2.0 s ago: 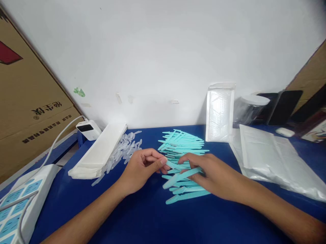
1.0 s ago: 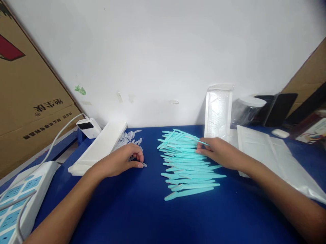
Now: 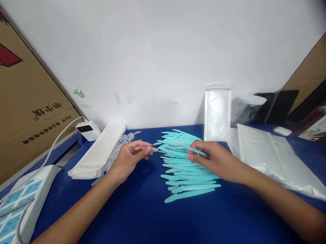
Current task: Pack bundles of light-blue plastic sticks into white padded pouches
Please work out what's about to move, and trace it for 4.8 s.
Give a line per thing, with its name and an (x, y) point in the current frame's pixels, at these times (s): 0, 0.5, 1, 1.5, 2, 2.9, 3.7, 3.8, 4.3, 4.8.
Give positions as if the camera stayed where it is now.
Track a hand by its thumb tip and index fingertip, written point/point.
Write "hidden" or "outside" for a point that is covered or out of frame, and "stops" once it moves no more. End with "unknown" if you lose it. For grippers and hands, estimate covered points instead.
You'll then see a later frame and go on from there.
bundle of light-blue plastic sticks: (192, 149) (193, 149) (196, 145) (196, 145) (196, 146) (194, 147) (180, 160) (188, 146) (195, 138) (194, 139)
small clear plastic cap: (154, 150) (153, 148) (154, 149) (157, 153) (157, 155) (158, 155) (167, 157) (179, 140) hidden hidden
left hand: (153, 148)/(151, 147) (153, 147)/(150, 149) (155, 152)/(151, 149) (157, 155)/(151, 151) (157, 156)/(151, 152) (158, 157)/(153, 153) (165, 163)/(162, 155) (159, 155)/(158, 150) (140, 150)/(136, 149) (145, 153)/(147, 151)
right hand: (187, 157)/(197, 161) (187, 157)/(198, 161) (188, 153)/(199, 159) (189, 154)/(200, 159) (189, 153)/(198, 159) (188, 155)/(200, 160) (186, 165)/(190, 171) (190, 154)/(192, 157) (194, 146)/(198, 149) (194, 148)/(200, 151)

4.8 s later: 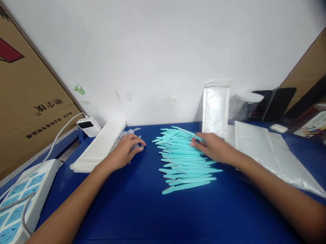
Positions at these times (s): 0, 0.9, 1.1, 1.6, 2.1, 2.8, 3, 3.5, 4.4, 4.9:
bundle of light-blue plastic sticks: (191, 134) (196, 136) (197, 137) (206, 129) (205, 130) (197, 137) (196, 137) (183, 148) (183, 156) (227, 112)
small clear plastic cap: (141, 145) (151, 149) (153, 148) (155, 147) (156, 147) (158, 149) (158, 150) (161, 153) hidden hidden
left hand: (143, 147)/(146, 146) (153, 148)/(152, 147) (155, 149)/(152, 151) (154, 146)/(158, 148) (155, 146)/(154, 151) (157, 147)/(155, 154) (157, 147)/(155, 154) (161, 150)/(157, 157) (169, 160)/(168, 172) (164, 155)/(162, 165)
right hand: (191, 143)/(197, 146) (188, 142)/(189, 146) (187, 144)/(185, 143) (189, 137)/(188, 136) (189, 138)/(188, 137) (181, 147)/(180, 146) (180, 147)/(179, 148) (177, 154)/(177, 153) (195, 157)/(183, 151) (219, 116)/(229, 126)

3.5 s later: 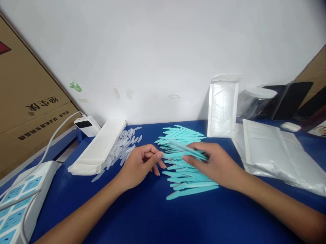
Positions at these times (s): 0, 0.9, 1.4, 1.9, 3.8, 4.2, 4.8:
bundle of light-blue plastic sticks: (189, 150) (189, 158) (237, 110) (236, 116) hidden hidden hidden
white padded pouch: (223, 107) (223, 107) (223, 107) (192, 121) (171, 201) (123, 191) (147, 173)
left hand: (165, 153)/(160, 160) (174, 165)/(173, 177) (168, 158)/(166, 169) (181, 171)/(178, 128) outside/(173, 177) (134, 227)/(153, 170) (154, 208)/(156, 190)
right hand: (183, 157)/(182, 156) (202, 159)/(188, 153) (227, 115)/(238, 126) (212, 128)/(211, 134) unknown

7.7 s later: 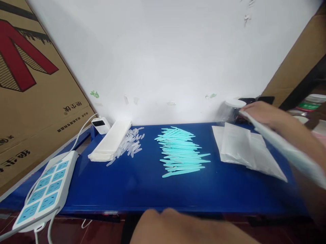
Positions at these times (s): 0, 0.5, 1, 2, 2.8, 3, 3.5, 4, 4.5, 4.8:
white padded pouch: (285, 148) (258, 153) (254, 149) stops
small clear plastic cap: hidden hidden hidden (146, 152) (159, 137) (160, 141) (161, 142) (163, 143) (164, 143) (165, 146)
right hand: (235, 105)/(232, 108) (239, 121)/(235, 124) (195, 140)/(196, 143) (186, 149)/(189, 152) (185, 155)/(191, 158) (185, 157)/(190, 159) (185, 157)/(191, 160) (188, 145)/(192, 150) (189, 140)/(193, 145) (186, 143)/(188, 148)

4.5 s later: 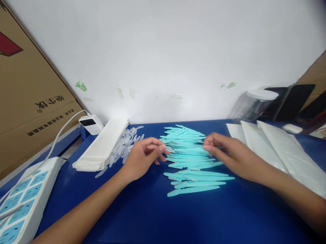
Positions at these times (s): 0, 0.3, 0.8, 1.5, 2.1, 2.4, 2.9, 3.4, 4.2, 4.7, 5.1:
bundle of light-blue plastic sticks: (188, 148) (186, 154) (188, 160) (194, 151) (201, 144) (205, 141) (206, 138) (204, 141) (199, 149) (190, 153) (204, 159)
small clear plastic cap: (169, 149) (170, 153) (176, 159) hidden hidden hidden hidden hidden hidden hidden hidden
small clear plastic cap: hidden hidden hidden hidden (158, 154) (161, 144) (163, 140) (165, 144) (168, 155) hidden hidden
left hand: (167, 145)/(165, 148) (171, 150)/(168, 152) (176, 156)/(173, 154) (156, 157)/(152, 155) (163, 156)/(153, 156) (161, 143)/(159, 145) (160, 143)/(160, 141) (163, 148)/(163, 147) (167, 155)/(169, 155) (172, 158)/(174, 158) (142, 142)/(139, 142)
right hand: (205, 145)/(209, 151) (200, 150)/(203, 155) (194, 165)/(192, 164) (199, 164)/(205, 166) (203, 150)/(209, 156) (204, 146)/(211, 151) (204, 143)/(212, 149) (203, 146)/(212, 153) (199, 153)/(209, 158) (199, 160)/(209, 168) (204, 173)/(213, 173)

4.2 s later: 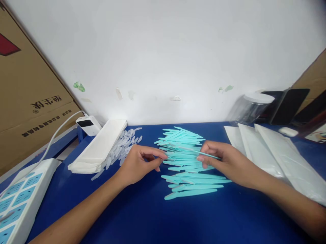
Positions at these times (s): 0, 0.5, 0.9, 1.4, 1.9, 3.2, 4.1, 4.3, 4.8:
bundle of light-blue plastic sticks: (197, 152) (188, 156) (202, 162) (198, 148) (201, 147) (202, 146) (188, 168) (187, 156) (200, 165)
small clear plastic cap: hidden hidden hidden (130, 148) (142, 145) (166, 152) (173, 166) hidden hidden
left hand: (165, 158)/(167, 158) (170, 161)/(171, 161) (140, 144)/(137, 144) (137, 151)/(131, 149) (147, 147)/(147, 146) (167, 153)/(160, 153) (179, 166)/(169, 164) (172, 161)/(170, 153) (135, 147)/(130, 146)
right hand: (197, 156)/(206, 162) (197, 164)/(207, 171) (202, 176)/(211, 177) (202, 157)/(207, 161) (200, 155)/(211, 164) (199, 155)/(212, 163) (190, 174)/(194, 176) (199, 166)/(200, 170) (205, 180)/(212, 180)

